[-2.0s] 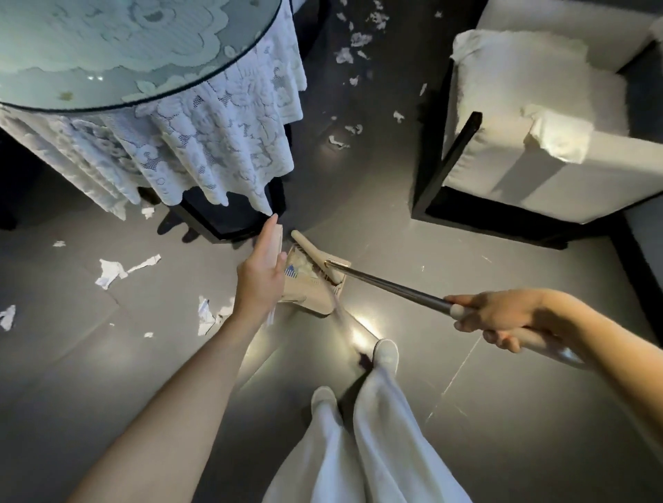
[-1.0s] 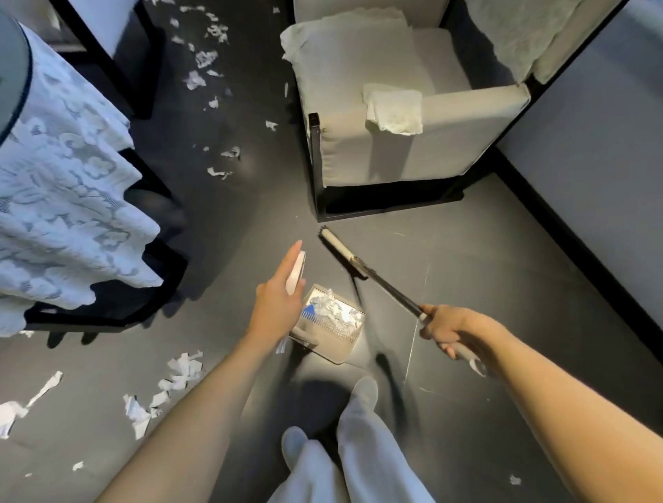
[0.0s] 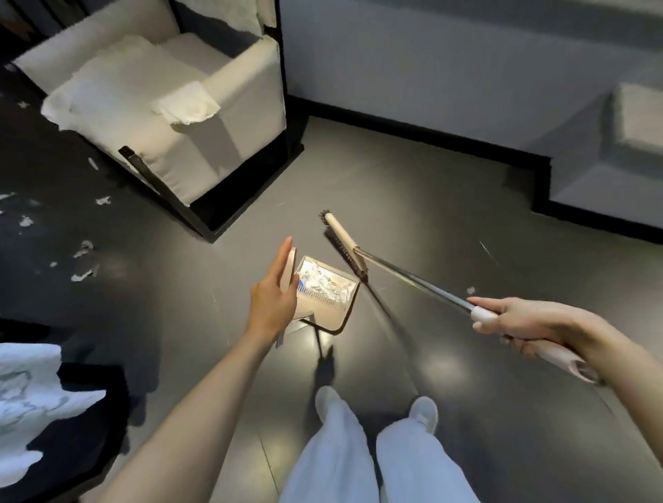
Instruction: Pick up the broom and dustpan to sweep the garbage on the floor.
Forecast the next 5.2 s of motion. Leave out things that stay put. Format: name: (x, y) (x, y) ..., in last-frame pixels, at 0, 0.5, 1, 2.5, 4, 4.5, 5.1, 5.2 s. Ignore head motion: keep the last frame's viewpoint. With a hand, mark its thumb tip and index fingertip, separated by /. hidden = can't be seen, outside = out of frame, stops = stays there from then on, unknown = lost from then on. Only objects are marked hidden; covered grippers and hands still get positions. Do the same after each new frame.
broom with metal shaft and white grip: (425, 285) (596, 320) (589, 348) (580, 310) (348, 440) outside outside outside
beige long-handled dustpan: (322, 296) (496, 326) (547, 316) (504, 308) outside outside outside outside
left hand: (295, 275)/(288, 234) (466, 292)/(481, 255) (527, 267)/(542, 234) (487, 267)/(500, 229) outside outside outside outside
right hand: (473, 322)/(464, 295) (639, 377)/(631, 347) (641, 403)/(614, 372) (640, 368)/(616, 332) (416, 447)/(381, 411) outside outside outside

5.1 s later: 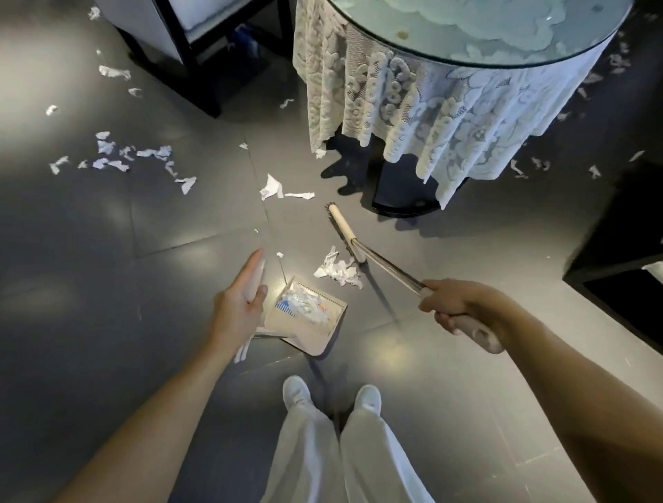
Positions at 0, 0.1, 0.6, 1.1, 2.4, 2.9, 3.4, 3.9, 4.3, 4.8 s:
broom with metal shaft and white grip: (396, 273) (388, 262) (356, 297) (322, 251) (288, 148) (257, 144) (227, 196) (330, 292) (527, 381) outside
beige long-handled dustpan: (304, 317) (300, 310) (290, 290) (254, 282) (225, 159) (197, 154) (180, 171) (288, 252) (484, 323) outside
pile of white paper scraps: (339, 270) (339, 270) (292, 278) (253, 264) (225, 148) (199, 140) hidden hidden hidden hidden
left hand: (262, 287)/(258, 250) (260, 276)/(258, 240) (267, 244)/(266, 207) (212, 252)/(201, 213) (179, 130)/(163, 95) (164, 122)/(151, 88) (189, 130)/(194, 99) (304, 209)/(321, 168) (529, 249)/(572, 213) outside
right hand: (424, 305)/(417, 299) (417, 294)/(411, 286) (393, 333)/(383, 317) (356, 282)/(347, 264) (327, 150)/(314, 148) (282, 163)/(279, 162) (235, 220)/(245, 221) (326, 338)/(333, 328) (518, 431)/(523, 408) outside

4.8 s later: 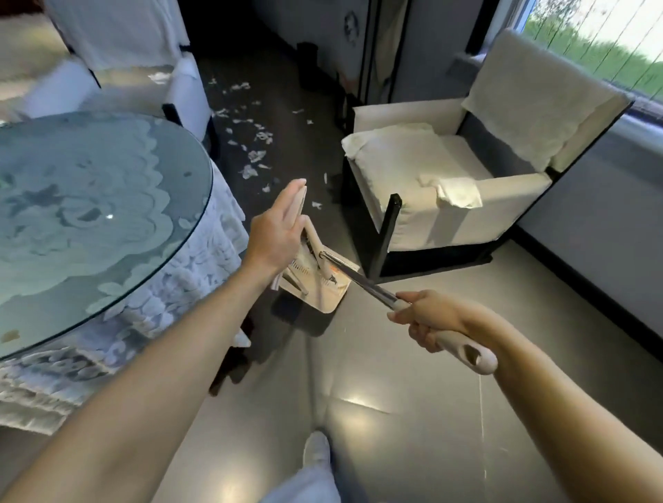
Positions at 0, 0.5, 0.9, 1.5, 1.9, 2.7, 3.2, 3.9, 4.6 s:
broom with metal shaft and white grip: (371, 288) (345, 100) (309, 44) outside outside outside outside outside outside
beige long-handled dustpan: (315, 278) (318, 98) (289, 41) outside outside outside outside outside outside
left hand: (299, 214)/(303, 177) (291, 50)/(288, 26) (265, 3)/outside outside outside outside outside outside outside
right hand: (388, 316)/(385, 312) (352, 118)/(354, 110) (315, 51)/(319, 51) outside outside outside outside outside outside

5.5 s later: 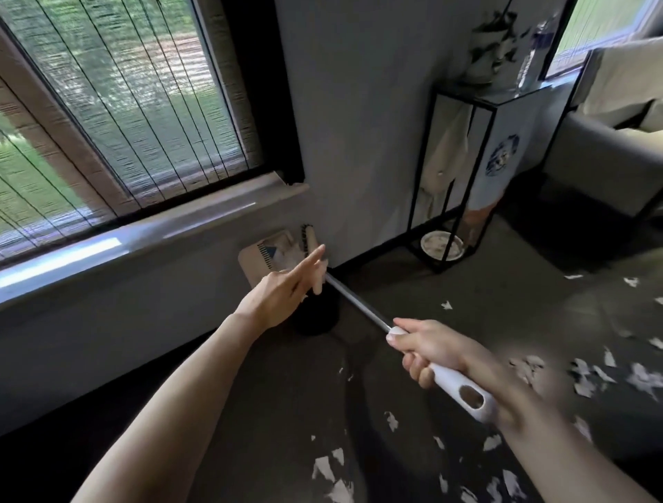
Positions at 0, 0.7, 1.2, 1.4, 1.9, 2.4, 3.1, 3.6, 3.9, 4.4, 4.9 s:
broom with metal shaft and white grip: (365, 309) (384, 313) (405, 297) (399, 290) (389, 296) (399, 306) (403, 304) (439, 285) (480, 327) (654, 335) outside
beige long-handled dustpan: (269, 259) (277, 262) (291, 265) (300, 266) (291, 254) (307, 261) (317, 267) (340, 325) (416, 416) (592, 376) outside
pile of white paper scraps: hidden (295, 275) (306, 279) (309, 280) (303, 273) (320, 282) (320, 282) (320, 282) (320, 282) (320, 282) hidden
left hand: (311, 275)/(318, 240) (334, 309)/(318, 311) (356, 334)/(335, 323) (357, 347)/(336, 332) (350, 365)/(327, 347) (361, 371)/(338, 350) (361, 344)/(337, 329) (301, 184)/(287, 146) (395, 273)/(398, 241) (590, 283)/(603, 246) outside
right hand: (386, 338)/(389, 316) (423, 359)/(419, 335) (436, 340)/(432, 317) (421, 332)/(421, 311) (410, 330)/(409, 314) (417, 342)/(414, 325) (418, 338)/(417, 322) (455, 331)/(457, 307) (493, 377)/(501, 350) (661, 378)/(654, 356) outside

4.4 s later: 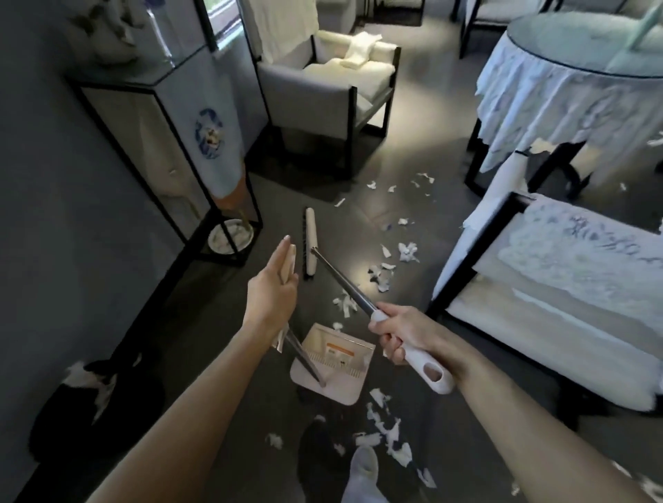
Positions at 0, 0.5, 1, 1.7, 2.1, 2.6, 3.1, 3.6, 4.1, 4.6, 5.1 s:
broom with metal shaft and white grip: (352, 290) (400, 167) (403, 108) (430, 101) (421, 101) (434, 101) (430, 100) (430, 112) (406, 101) (387, 105) (384, 96)
beige long-handled dustpan: (331, 364) (354, 191) (363, 122) (387, 94) (386, 86) (378, 87) (383, 92) (386, 92) (372, 84) (360, 85) (352, 88)
left hand: (291, 272)/(281, 231) (344, 135)/(343, 107) (362, 91)/(367, 73) (371, 81)/(374, 66) (372, 82)/(376, 66) (362, 86)/(367, 68) (361, 82)/(367, 65) (363, 82)/(368, 67) (352, 77)/(356, 61) (354, 72)/(360, 59) (347, 75)/(352, 62)
right hand: (370, 330)/(361, 306) (407, 191)/(410, 180) (402, 117)/(410, 119) (429, 110)/(432, 113) (431, 105)/(428, 108) (434, 105)/(437, 113) (434, 105)/(437, 109) (431, 118)/(434, 123) (410, 105)/(412, 110) (389, 110)/(393, 115) (392, 99)/(394, 102)

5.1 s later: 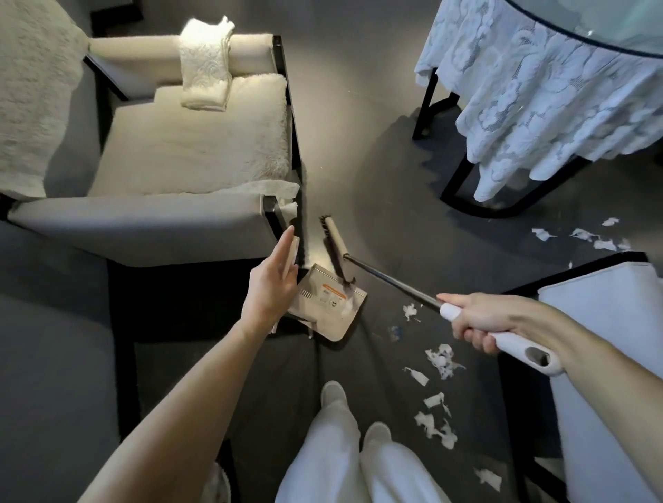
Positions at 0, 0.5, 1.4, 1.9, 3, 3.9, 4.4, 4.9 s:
broom with metal shaft and white grip: (406, 288) (388, 342) (363, 449) (486, 392) (508, 429) (436, 467) outside (417, 460)
beige long-handled dustpan: (326, 303) (308, 416) (267, 453) (373, 417) (412, 340) (396, 335) (461, 369) (477, 395)
left hand: (292, 266)/(286, 226) (242, 400)/(228, 352) (235, 406)/(233, 360) (353, 361)/(365, 319) (427, 281)/(471, 271) (448, 297)/(489, 294) (539, 359)/(593, 381) (565, 412)/(626, 444)
right hand: (458, 330)/(433, 293) (430, 389)/(410, 348) outside/(401, 467) (502, 464)/(505, 411) outside/(515, 467) outside (374, 501)/outside (351, 466)/(384, 487)

